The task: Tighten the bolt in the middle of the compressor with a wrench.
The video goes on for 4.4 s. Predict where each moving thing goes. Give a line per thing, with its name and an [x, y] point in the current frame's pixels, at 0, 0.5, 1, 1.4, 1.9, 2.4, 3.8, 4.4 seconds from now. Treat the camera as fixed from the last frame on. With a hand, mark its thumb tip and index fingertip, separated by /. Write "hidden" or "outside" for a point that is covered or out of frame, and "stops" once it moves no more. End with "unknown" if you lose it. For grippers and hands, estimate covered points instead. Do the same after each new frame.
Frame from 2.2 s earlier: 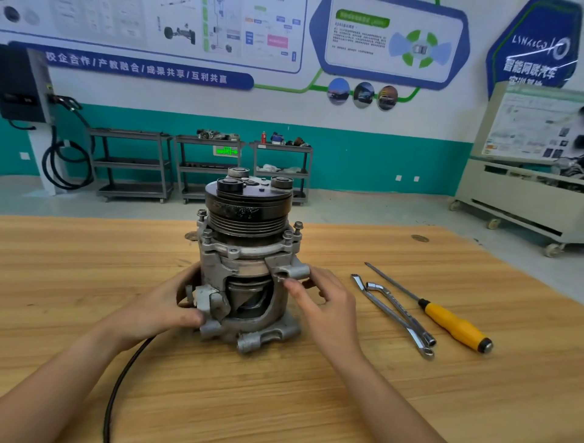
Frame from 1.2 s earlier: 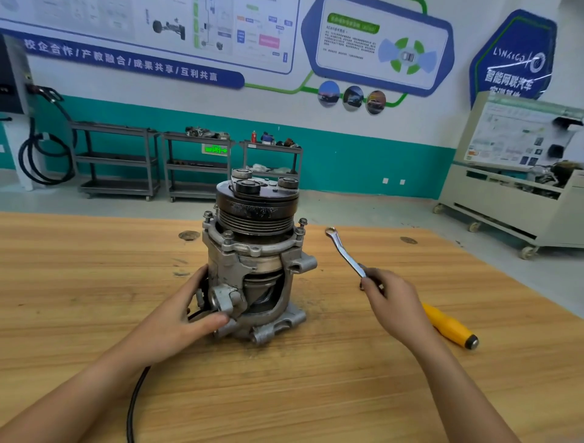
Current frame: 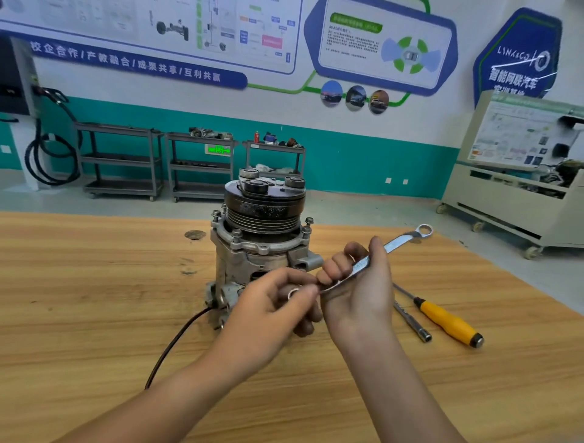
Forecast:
offset ring wrench: [360, 265] [374, 263] [367, 217] [378, 201] [376, 190] [374, 207] [414, 175] [353, 194]
left hand: [313, 283]/[318, 283] [297, 252]/[313, 267] [229, 285]/[225, 261] [223, 284]/[223, 256] [236, 296]/[226, 267] [232, 298]/[225, 262] [233, 299]/[223, 261] [233, 293]/[221, 263]
right hand: [370, 232]/[348, 250] [409, 221]/[396, 254] [424, 201]/[381, 208] [416, 182]/[389, 185] [415, 168]/[394, 172] [432, 191]/[392, 209] [461, 140]/[421, 174] [368, 170]/[364, 184]

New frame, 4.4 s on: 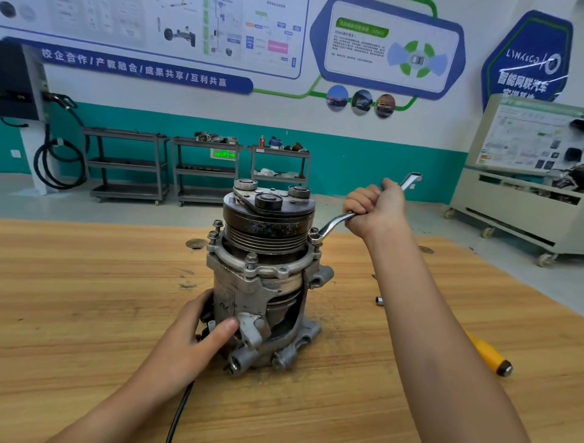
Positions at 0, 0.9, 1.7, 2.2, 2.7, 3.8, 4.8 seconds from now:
offset ring wrench: [367, 206] [408, 256] [374, 265] [381, 212] [410, 253] [416, 191] [374, 225]
left hand: [233, 316]/[221, 280] [232, 322]/[220, 276] [244, 326]/[223, 269] [250, 330]/[218, 272] [246, 345]/[217, 268] [246, 345]/[213, 271] [248, 338]/[214, 272]
right hand: [381, 178]/[378, 194] [422, 222]/[415, 246] [340, 192]/[308, 251] [393, 185]/[392, 200] [425, 214]/[419, 244] [430, 153]/[422, 176] [382, 197]/[387, 206]

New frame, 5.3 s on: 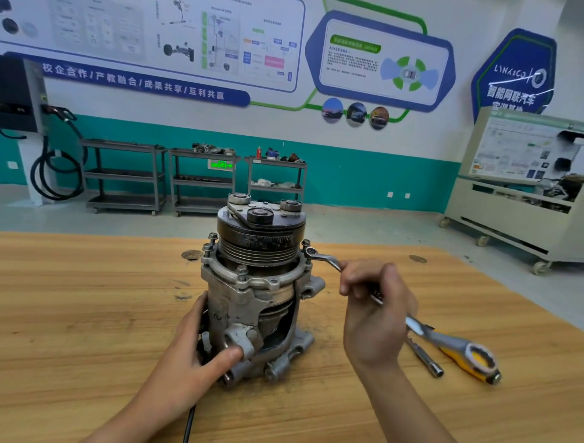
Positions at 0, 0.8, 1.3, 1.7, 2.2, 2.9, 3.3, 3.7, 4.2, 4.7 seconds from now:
metal AC compressor: [255, 286] [255, 270] [254, 285] [256, 286] [261, 298] [260, 299] [260, 300] [260, 299] [257, 300] [246, 288]
offset ring wrench: [383, 301] [242, 290] [377, 220] [357, 231] [374, 258] [373, 385] [370, 376] [376, 232] [422, 320] [238, 317]
left hand: [244, 350]/[207, 282] [243, 348]/[221, 286] [242, 342]/[209, 283] [233, 319]/[203, 239] [276, 319]/[219, 253] [268, 322]/[218, 261] [259, 323]/[207, 260] [260, 325]/[208, 258] [259, 328]/[189, 249] [262, 321]/[209, 256]
right hand: [379, 260]/[349, 289] [221, 240]/[240, 280] [396, 188]/[387, 203] [378, 204]/[375, 215] [393, 234]/[386, 242] [365, 291]/[324, 345] [354, 281]/[298, 314] [375, 195]/[376, 213] [442, 253]/[398, 286] [198, 252]/[190, 307]

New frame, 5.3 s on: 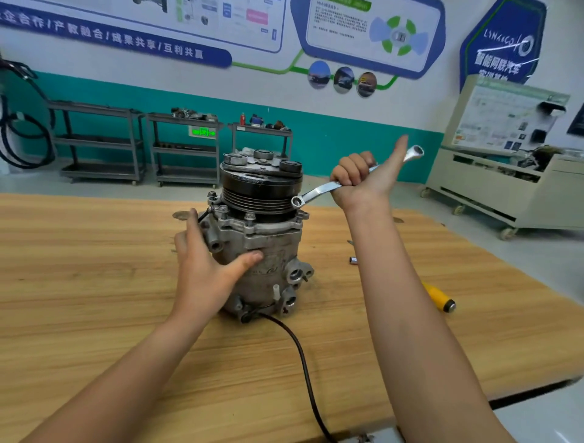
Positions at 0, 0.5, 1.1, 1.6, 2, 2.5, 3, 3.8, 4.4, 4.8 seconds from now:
metal AC compressor: [259, 236] [258, 233] [259, 235] [259, 234] [257, 235] [247, 234] [258, 233] [259, 234] [256, 230] [259, 233]
offset ring wrench: [359, 177] [358, 187] [345, 196] [382, 236] [318, 252] [341, 160] [359, 189] [376, 220] [251, 243] [366, 170]
left hand: [263, 254]/[194, 202] [251, 261]/[197, 205] [246, 265]/[212, 214] [249, 262]/[216, 213] [251, 263]/[215, 213] [247, 264]/[220, 220] [247, 263]/[213, 213] [247, 262]/[214, 214] [253, 242]/[222, 231] [248, 261]/[212, 213]
right hand: [404, 138]/[373, 169] [371, 161]/[370, 173] [346, 179]/[353, 184] [374, 188]/[356, 201] [284, 193]/[266, 210] [296, 99]/[275, 159] [377, 168]/[366, 172] [385, 188]/[378, 204] [233, 183]/[230, 234] [376, 140]/[371, 150]

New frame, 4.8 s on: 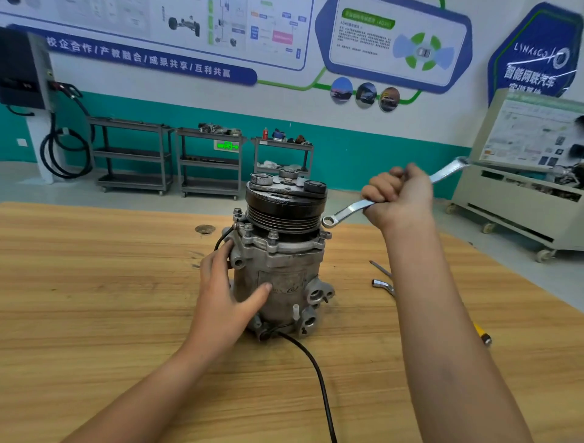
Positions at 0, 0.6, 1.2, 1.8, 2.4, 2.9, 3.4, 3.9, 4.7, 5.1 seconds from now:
offset ring wrench: [394, 193] [378, 215] [382, 203] [391, 223] [355, 209] [414, 233] [311, 279] [245, 236] [393, 194] [375, 204]
left hand: [268, 283]/[234, 232] [269, 282]/[234, 232] [269, 282]/[235, 232] [268, 283]/[235, 234] [267, 280]/[234, 231] [266, 280]/[233, 233] [268, 283]/[234, 232] [263, 278]/[246, 251] [264, 281]/[232, 232] [264, 281]/[234, 233]
right hand: [405, 161]/[400, 173] [377, 194]/[382, 201] [432, 183]/[379, 181] [441, 211]/[398, 211] [352, 195]/[358, 197] [425, 210]/[412, 209] [299, 242]/[309, 211] [241, 213]/[244, 196] [427, 148]/[407, 179] [396, 175]/[389, 191]

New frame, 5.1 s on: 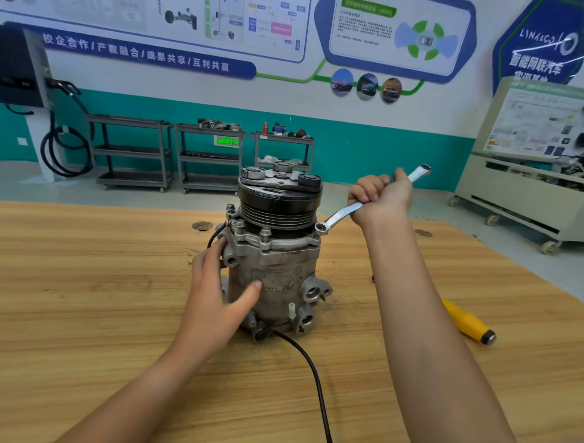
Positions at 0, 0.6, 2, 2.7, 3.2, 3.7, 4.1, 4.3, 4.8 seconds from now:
offset ring wrench: [373, 198] [352, 197] [371, 271] [373, 172] [370, 194] [333, 196] [363, 226] [384, 214] [415, 242]
right hand: [395, 167]/[387, 184] [355, 168]/[356, 177] [363, 228]/[378, 199] [373, 125]/[318, 155] [416, 162]/[380, 183] [334, 165]/[344, 178] [366, 220]/[375, 217] [392, 202]/[392, 203] [417, 216]/[418, 211]

